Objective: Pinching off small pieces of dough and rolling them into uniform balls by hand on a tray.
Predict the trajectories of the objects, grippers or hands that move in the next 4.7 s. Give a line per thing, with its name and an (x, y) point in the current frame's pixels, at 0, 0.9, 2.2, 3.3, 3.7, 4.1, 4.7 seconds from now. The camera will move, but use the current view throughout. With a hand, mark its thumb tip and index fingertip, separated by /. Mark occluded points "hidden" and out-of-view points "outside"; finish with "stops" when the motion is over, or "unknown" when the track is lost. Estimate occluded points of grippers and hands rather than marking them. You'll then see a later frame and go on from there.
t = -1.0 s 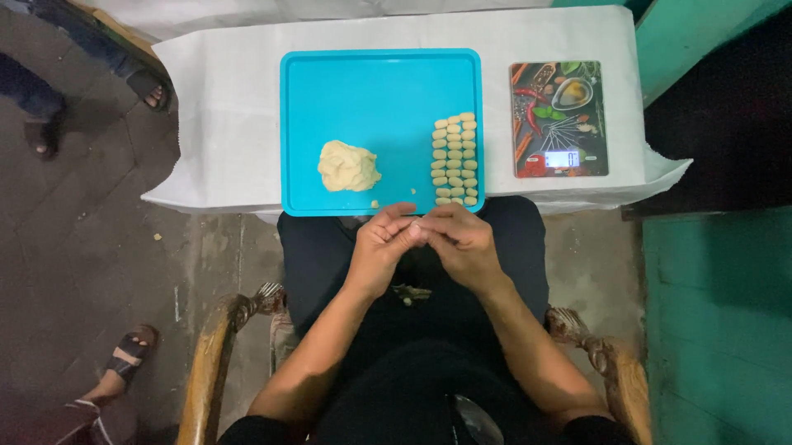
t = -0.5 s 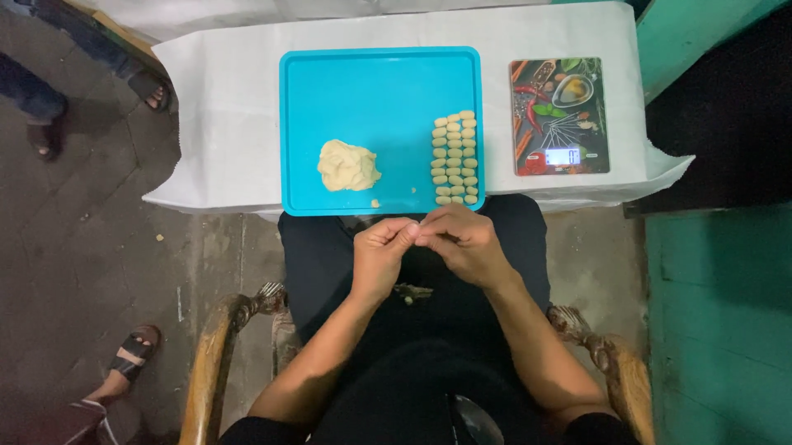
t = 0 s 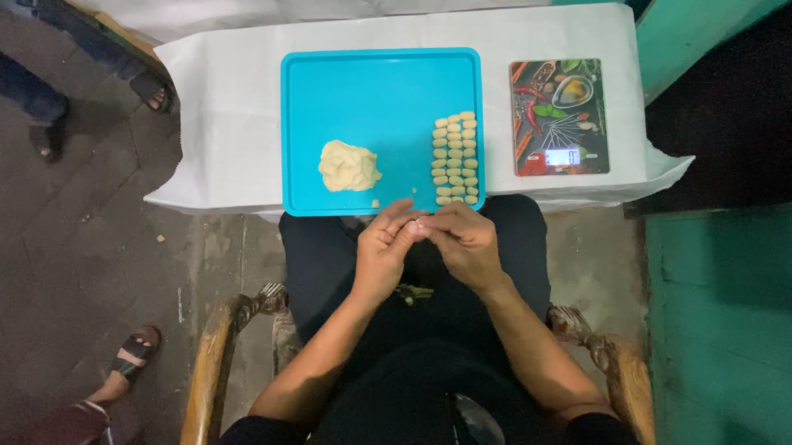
small pale dough piece: (417, 222) (415, 231) (419, 240) (419, 238) (430, 246) hidden hidden
left hand: (410, 220)/(407, 199) (411, 218)/(420, 227) (418, 221)/(426, 233) (421, 225)/(425, 228) (435, 256)/(429, 204) (392, 284)/(399, 200) (421, 268)/(414, 180)
right hand: (418, 229)/(420, 219) (416, 233)/(420, 229) (416, 246)/(417, 229) (426, 224)/(419, 222) (430, 201)/(438, 142) (418, 255)/(420, 168) (416, 278)/(430, 194)

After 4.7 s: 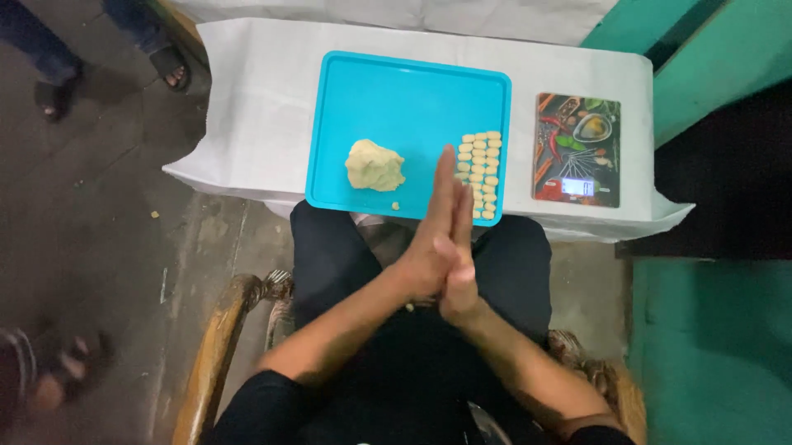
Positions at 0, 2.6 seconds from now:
left hand: (458, 259)/(460, 174) (445, 215)/(443, 155)
right hand: (447, 270)/(466, 191) (466, 246)/(487, 164)

